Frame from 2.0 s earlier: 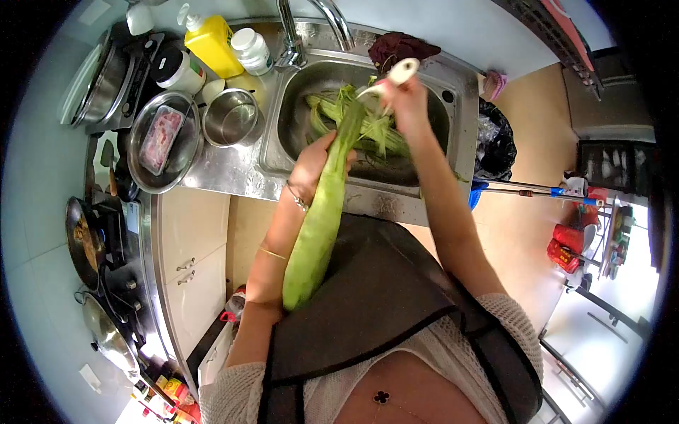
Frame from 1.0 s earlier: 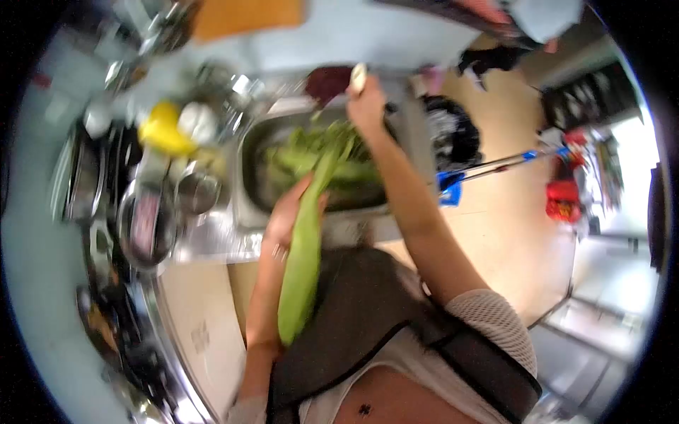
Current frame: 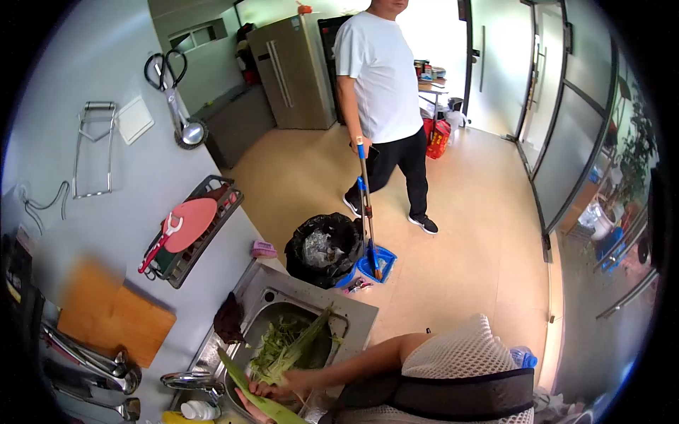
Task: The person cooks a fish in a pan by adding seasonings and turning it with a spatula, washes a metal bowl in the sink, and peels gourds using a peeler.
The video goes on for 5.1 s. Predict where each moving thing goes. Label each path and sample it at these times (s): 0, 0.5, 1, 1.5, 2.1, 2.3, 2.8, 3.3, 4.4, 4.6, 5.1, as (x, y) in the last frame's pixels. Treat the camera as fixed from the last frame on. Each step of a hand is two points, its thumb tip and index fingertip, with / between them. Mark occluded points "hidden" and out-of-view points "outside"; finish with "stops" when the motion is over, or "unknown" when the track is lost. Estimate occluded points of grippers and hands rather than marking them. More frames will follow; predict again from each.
long green gourd: (258, 401) (247, 395) (274, 400) outside outside outside outside (292, 422) (299, 417) (310, 417) (315, 421)
cream Y-shaped peeler: (251, 359) (275, 400) outside outside outside outside outside (255, 405) (248, 289) (252, 315) (246, 374)
left hand: (235, 389)/(244, 372) (220, 377)/(231, 370) (226, 389)/(233, 386) (235, 423)/(240, 422) outside outside outside/(242, 420) (251, 395)/(256, 388) (273, 397)/(273, 391) (267, 399)/(272, 393) (267, 407)/(276, 403)
right hand: (272, 390)/(278, 384) (267, 407)/(271, 408) outside outside outside outside outside (254, 406)/(248, 402) (244, 292)/(241, 289) (247, 317)/(245, 315) (243, 375)/(238, 372)

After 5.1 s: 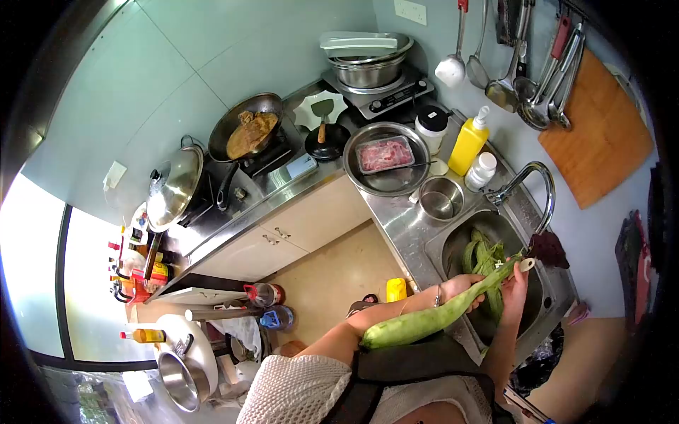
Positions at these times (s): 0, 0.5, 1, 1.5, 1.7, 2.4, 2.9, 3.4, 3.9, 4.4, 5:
long green gourd: (447, 313) (446, 309) (441, 306) (427, 307) (436, 289) (454, 302) (455, 306) (461, 307) (484, 310) (488, 321) (471, 290)
cream Y-shaped peeler: (517, 265) (522, 273) (534, 273) (550, 265) (544, 270) (549, 302) (535, 285) (533, 289) (534, 305) (551, 322) (518, 297)
left hand: (485, 275)/(487, 290) (482, 281)/(486, 294) (481, 284)/(484, 297) (475, 286)/(484, 289) (481, 271)/(486, 277) (489, 282)/(488, 298) (493, 286)/(493, 300) (497, 291)/(491, 304) (508, 301)/(516, 319) (526, 314)/(522, 326) (508, 277)/(509, 291)
right hand: (519, 263)/(520, 256) (520, 268)/(520, 270) (532, 273)/(541, 273) (543, 263)/(553, 264) (540, 270)/(542, 268) (546, 296)/(551, 298) (535, 286)/(538, 286) (534, 291)/(537, 290) (535, 297)/(533, 293) (550, 315)/(548, 317) (521, 295)/(526, 286)

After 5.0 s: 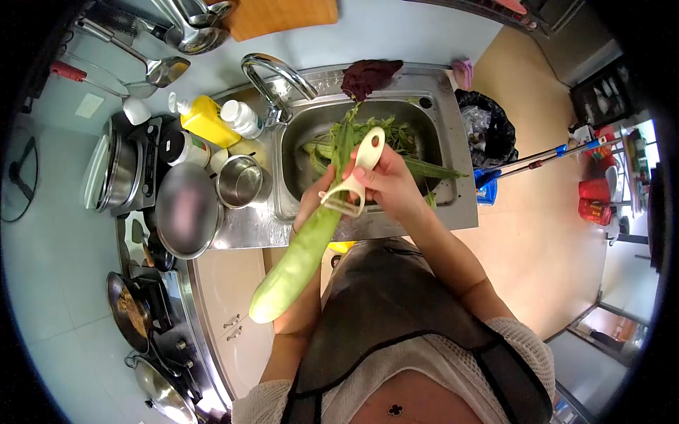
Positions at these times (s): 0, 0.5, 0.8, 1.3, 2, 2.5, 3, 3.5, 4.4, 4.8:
long green gourd: (318, 225) (312, 226) (320, 229) (327, 227) (335, 175) (337, 177) (324, 177) (322, 167) (219, 83) (295, 103)
cream Y-shaped peeler: (359, 173) (377, 138) (386, 117) (363, 158) (389, 114) (405, 130) (357, 124) (373, 127) (319, 144) (333, 54)
left hand: (333, 169)/(352, 174) (318, 174)/(340, 175) (328, 171)/(347, 192) (342, 164)/(355, 181) (330, 159)/(350, 160) (331, 153)/(348, 164) (312, 158)/(337, 170) (317, 164)/(335, 161) (145, 59)/(251, 18) (243, 80)/(334, 73)
right hand: (357, 168)/(354, 152) (380, 130)/(377, 122) (381, 116)/(381, 115) (355, 144)/(348, 145) (385, 90)/(379, 96) (414, 108)/(407, 107) (364, 120)/(366, 104) (382, 121)/(376, 110) (323, 183)/(322, 129) (347, 82)/outside

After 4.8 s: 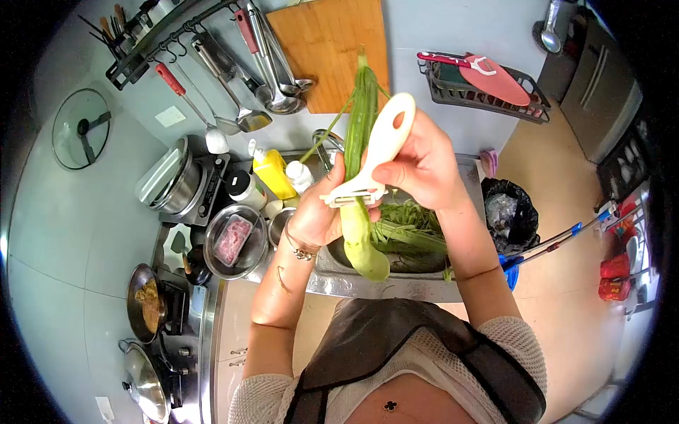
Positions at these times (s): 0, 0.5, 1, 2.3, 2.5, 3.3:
long green gourd: (354, 175) (346, 176) (360, 193) (359, 212) (345, 215) (306, 231)
cream Y-shaped peeler: (376, 157) (360, 144) (397, 90) (431, 95) (427, 131) (297, 249)
left hand: (329, 155)/(378, 162) (317, 137)/(373, 170) (350, 150)/(385, 156) (344, 192)/(365, 191) (338, 195)/(351, 188) (318, 306)/(310, 270)
right hand: (379, 170)/(376, 117) (362, 157)/(360, 112) (399, 86)/(399, 72) (423, 105)/(428, 89) (417, 129)/(417, 114) (277, 230)/(264, 180)

